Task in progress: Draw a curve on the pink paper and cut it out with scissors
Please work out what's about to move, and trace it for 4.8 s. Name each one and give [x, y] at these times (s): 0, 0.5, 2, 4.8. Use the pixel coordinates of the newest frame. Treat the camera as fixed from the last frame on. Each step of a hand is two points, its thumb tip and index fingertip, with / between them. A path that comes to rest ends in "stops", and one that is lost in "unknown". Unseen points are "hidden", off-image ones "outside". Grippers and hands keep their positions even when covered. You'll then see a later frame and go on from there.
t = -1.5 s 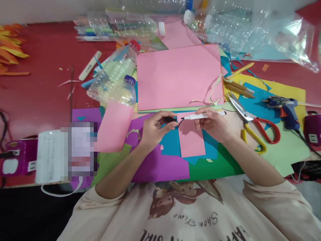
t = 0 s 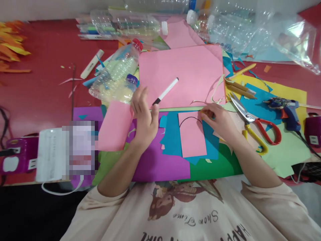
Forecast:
white marker pen: [168, 89] [152, 78] stops
black marker cap: [156, 102] [142, 93] stops
folded pink paper with drawn curve: [192, 135] [192, 135] [189, 136] [182, 128]
scissors with red and yellow handles: [253, 123] [253, 123] [253, 123] [215, 157]
left hand: [157, 105]/[153, 92] [189, 146]/[189, 138] [192, 136]/[192, 134] [182, 128]/[182, 128]
right hand: [202, 114]/[201, 114] [197, 117]/[199, 119] [201, 116]/[206, 116] [212, 156]/[215, 168]

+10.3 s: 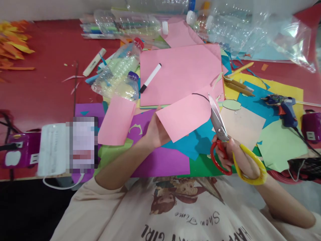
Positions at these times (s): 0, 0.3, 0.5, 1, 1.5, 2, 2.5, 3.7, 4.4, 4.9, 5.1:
folded pink paper with drawn curve: [186, 115] [186, 113] [185, 114] [185, 118] [183, 117] [183, 115] [183, 114] [185, 120] [184, 120] [181, 121] [181, 122]
left hand: [166, 105]/[179, 113] [184, 121]/[182, 116] [182, 122]/[180, 117] [183, 126]/[181, 119] [178, 122]/[176, 114] [175, 120]/[175, 113] [175, 117]/[174, 113] [178, 121]/[174, 125] [175, 121]/[172, 123] [174, 121]/[170, 122] [173, 122]/[169, 123]
right hand: [229, 137]/[214, 142] [225, 138]/[211, 141] [224, 141]/[210, 141] [230, 140]/[221, 148] [228, 141]/[221, 147] [228, 143]/[218, 147] [226, 144]/[218, 146] unknown

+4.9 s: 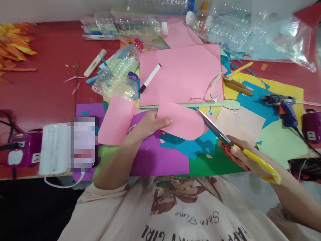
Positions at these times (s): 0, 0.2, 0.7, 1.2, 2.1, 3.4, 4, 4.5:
folded pink paper with drawn curve: [181, 121] [180, 121] [179, 123] [179, 123] [176, 106] [187, 142] [183, 109] [182, 118]
scissors with red and yellow handles: [231, 144] [231, 144] [231, 145] [232, 146] [230, 115] stops
left hand: [173, 121]/[169, 122] [172, 121]/[168, 123] [173, 123]/[167, 127] [173, 124]/[167, 126] [170, 109]/[168, 115] [186, 134]/[182, 133] [176, 113]/[173, 100] [179, 120]/[181, 110]

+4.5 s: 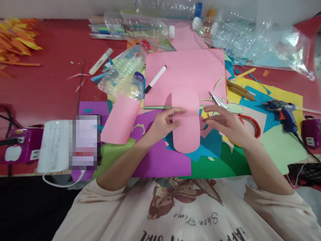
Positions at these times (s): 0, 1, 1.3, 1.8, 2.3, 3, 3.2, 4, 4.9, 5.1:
folded pink paper with drawn curve: [186, 119] [185, 116] [187, 114] [191, 119] [192, 118] [192, 119] [192, 119] [193, 120] stops
scissors with red and yellow handles: [234, 116] [244, 125] [245, 129] [237, 131] [236, 131] [237, 131] [235, 131] [236, 132] [230, 133] [230, 133]
left hand: [183, 122]/[186, 112] [182, 122]/[185, 109] [184, 126]/[187, 112] [186, 130]/[192, 117] [186, 130]/[193, 118] [187, 131]/[193, 118] [187, 131]/[193, 118] [187, 131]/[193, 116] [189, 133]/[195, 117] [189, 132]/[195, 117]
right hand: [208, 122]/[205, 113] [243, 131]/[240, 122] [240, 139]/[238, 127] [232, 141]/[229, 129] [231, 140]/[229, 129] [233, 140]/[230, 128] [234, 136]/[229, 129] [233, 138]/[230, 129] [227, 140]/[225, 131] [225, 142]/[225, 132]

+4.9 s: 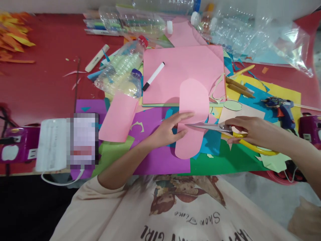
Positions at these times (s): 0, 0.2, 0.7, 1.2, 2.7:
right hand: [225, 137]/[224, 129] [224, 140]/[224, 130] [229, 136]/[225, 130] [220, 141]/[221, 130] [219, 138]/[221, 129]

